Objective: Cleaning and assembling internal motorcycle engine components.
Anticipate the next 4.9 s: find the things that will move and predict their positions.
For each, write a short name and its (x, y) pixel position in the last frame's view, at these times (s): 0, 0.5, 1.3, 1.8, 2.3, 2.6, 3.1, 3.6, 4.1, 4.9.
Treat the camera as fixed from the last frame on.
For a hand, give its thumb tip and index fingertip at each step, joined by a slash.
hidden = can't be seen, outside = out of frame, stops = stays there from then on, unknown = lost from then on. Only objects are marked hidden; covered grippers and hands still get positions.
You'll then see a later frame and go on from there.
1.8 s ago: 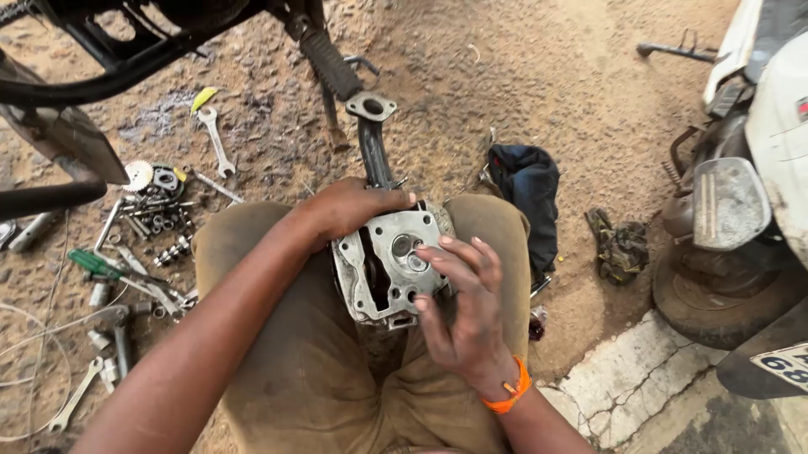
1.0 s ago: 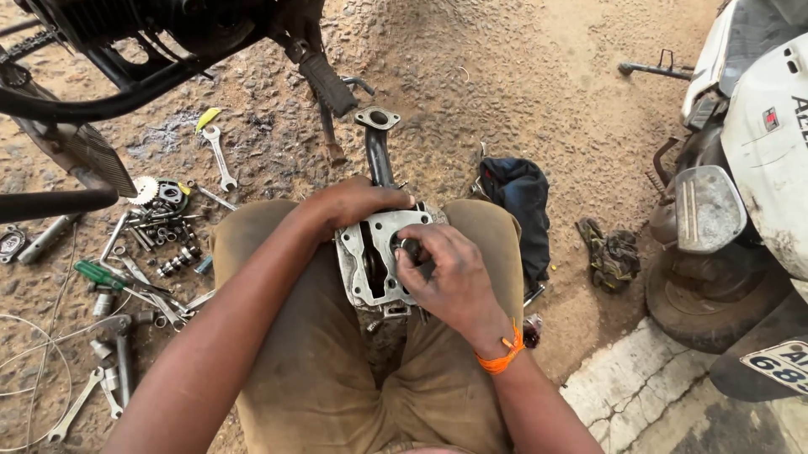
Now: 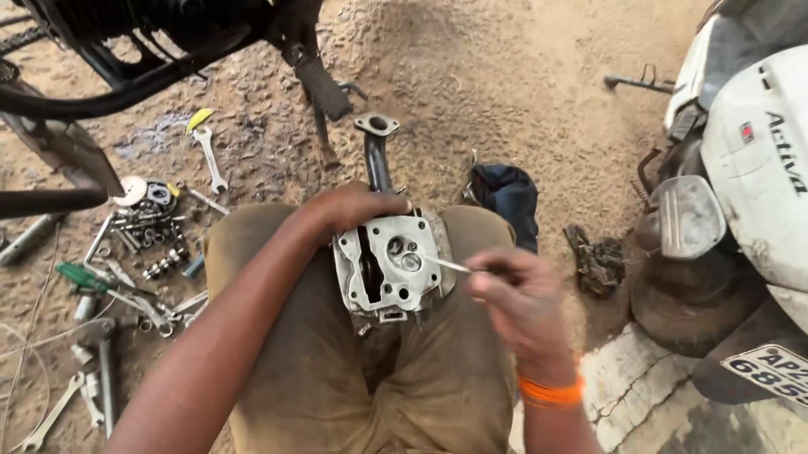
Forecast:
silver cylinder head with black intake pipe: (391, 259) (385, 260) (357, 304) (366, 292) (374, 280) (374, 280) (347, 272) (364, 299) (378, 312) (376, 301)
steel engine valve: (451, 265) (422, 261) (618, 251) (552, 336) (570, 351) (591, 367) hidden hidden hidden hidden
olive green rag with red tag: hidden hidden hidden (458, 298) (493, 315) (537, 356) (471, 311) (481, 343) (488, 358) (446, 367)
left hand: (405, 207)/(390, 224) (403, 206)/(388, 219) (362, 252)/(346, 252) unknown
right hand: (480, 278)/(476, 263) (439, 258)/(425, 252) (634, 265)/(631, 265) (576, 318)/(563, 337) (500, 344)/(503, 346) (556, 386)/(553, 372) (377, 316)/(366, 283) (378, 342)/(379, 308) (401, 357)/(384, 314) (407, 341)/(412, 321)

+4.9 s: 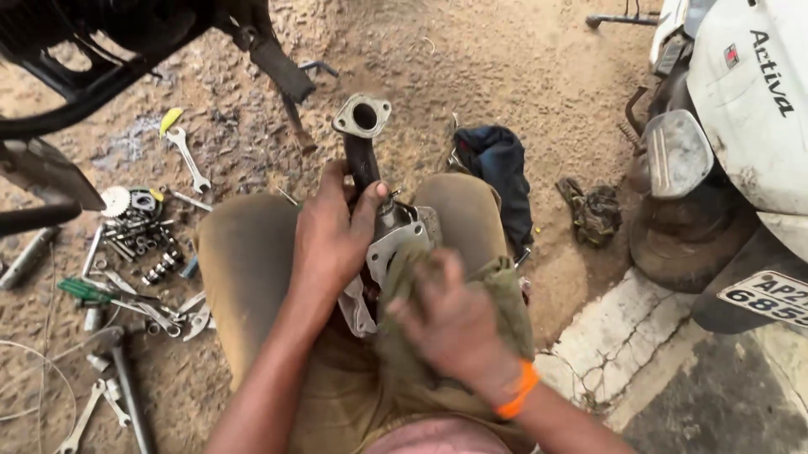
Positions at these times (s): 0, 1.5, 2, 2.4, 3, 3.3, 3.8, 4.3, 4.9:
silver cylinder head with black intake pipe: (389, 255) (385, 257) (388, 262) (367, 250) stops
steel engine valve: hidden hidden hidden hidden hidden (445, 316) (427, 328) hidden hidden
olive green rag with red tag: (461, 309) (448, 333) (447, 365) (450, 363) (443, 344) (420, 332) (411, 338) (416, 352) (415, 365)
left hand: (379, 182)/(353, 166) (374, 181)/(350, 164) (385, 206)/(350, 157) (364, 215)/(338, 185) (459, 362)/(453, 310) (440, 334)/(440, 313) (420, 350)/(427, 316) (415, 359)/(402, 360) (411, 372)/(417, 379)
right hand: (422, 289)/(424, 270) (435, 313)/(430, 281) (425, 346)/(425, 313) (431, 336)/(440, 299) (467, 348)/(458, 309) (449, 326)/(442, 298) (433, 333)/(428, 303) (425, 353)/(415, 322) (431, 344)/(429, 323)

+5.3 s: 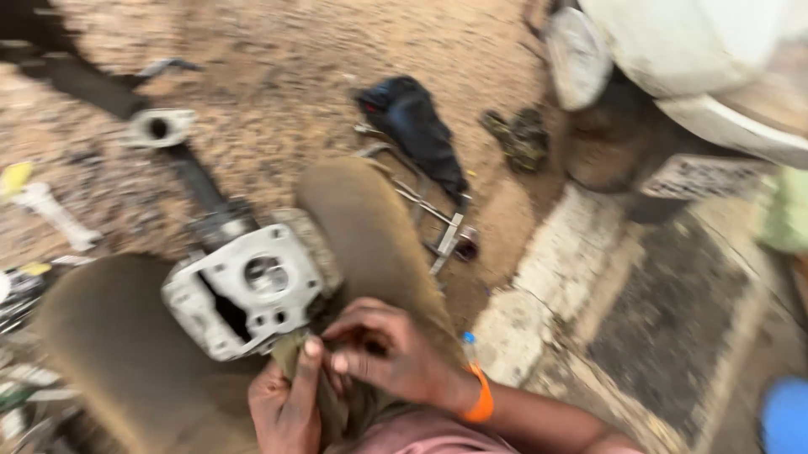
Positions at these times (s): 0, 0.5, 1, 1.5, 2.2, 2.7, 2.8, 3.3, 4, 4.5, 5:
steel engine valve: hidden (254, 331) (272, 328) (309, 284) (291, 333) (356, 291) (386, 237) (333, 309) (273, 301) (128, 313) (138, 100)
olive green rag with red tag: (322, 391) (295, 408) (308, 407) (302, 397) (339, 414) (374, 404) (357, 391) (297, 416) stops
left hand: (319, 350)/(336, 356) (259, 340)/(282, 325) (281, 338)/(296, 321) (253, 342)/(237, 302) (297, 348)/(289, 347) (341, 377)/(327, 377) (345, 414)/(330, 393) (339, 362)/(340, 354) (227, 320)/(230, 307) (99, 344)/(89, 312) (19, 183)/(73, 163)
right hand: (339, 354)/(329, 332) (292, 353)/(278, 334) (308, 350)/(299, 343) (320, 322)/(315, 319) (318, 346)/(303, 318) (341, 267)/(338, 256) (378, 215)/(368, 216) (339, 284)/(305, 279) (315, 303)/(291, 276) (163, 334)/(141, 317) (142, 150)/(141, 134)

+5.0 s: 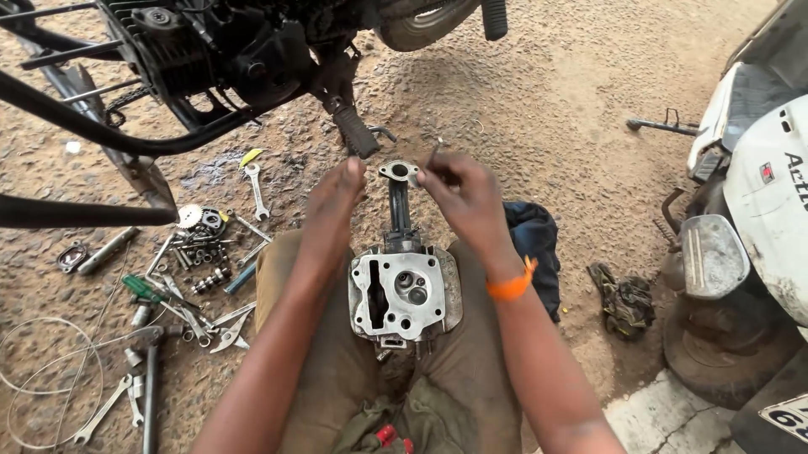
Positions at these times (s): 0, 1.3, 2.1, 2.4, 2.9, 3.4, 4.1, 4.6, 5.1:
steel engine valve: (436, 150) (407, 144) (407, 144) (407, 144) (423, 149) (458, 268) (421, 281) (417, 276) (412, 273)
left hand: (356, 165)/(356, 163) (349, 145)/(378, 154) (350, 146)/(378, 155) (352, 146)/(378, 156) (354, 149)/(378, 154) (372, 153)/(382, 148) stops
right hand: (418, 177)/(420, 168) (503, 140)/(501, 116) (504, 147)/(502, 128) (473, 158)/(462, 151) (423, 170)/(423, 139) (489, 280)/(469, 270) (435, 297)/(423, 299) (426, 294)/(418, 285) (421, 285)/(431, 245)

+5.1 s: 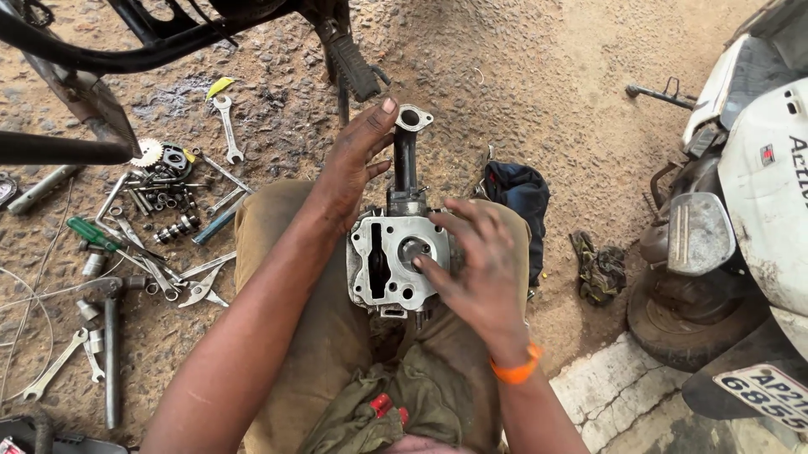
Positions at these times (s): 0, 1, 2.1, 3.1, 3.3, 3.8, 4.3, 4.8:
silver cylinder head with black intake pipe: (400, 255) (402, 260) (418, 266) (415, 254) (408, 249) (410, 244) (404, 249) (399, 247)
left hand: (383, 113)/(389, 107) (393, 137)/(380, 114) (417, 287)/(391, 218) (408, 325)/(360, 288) (434, 340)/(362, 298) (475, 370)/(391, 316) (422, 398)/(378, 318) (435, 393)/(406, 322)
right hand: (421, 264)/(437, 222) (397, 152)/(398, 136) (406, 218)/(466, 167) (477, 242)/(466, 213) (456, 208)/(449, 188) (455, 173)/(443, 175) (456, 186)/(444, 181) (459, 216)/(455, 200)

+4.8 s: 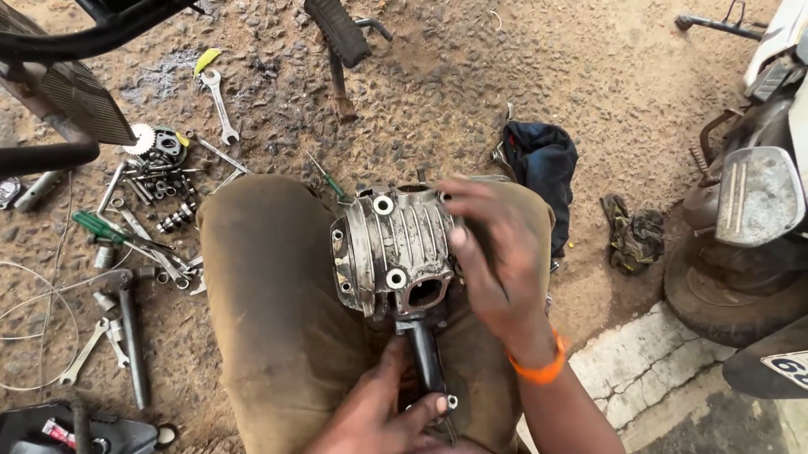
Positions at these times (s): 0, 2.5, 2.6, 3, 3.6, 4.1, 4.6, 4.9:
silver cylinder head with black intake pipe: (396, 255) (457, 212) stops
left hand: (441, 409)/(412, 328) (186, 193)/(176, 195) (188, 190)/(182, 193) (312, 227)/(303, 221) (408, 253)/(406, 244) (284, 247)/(281, 236) (307, 195)/(320, 177) (315, 199)/(327, 187)

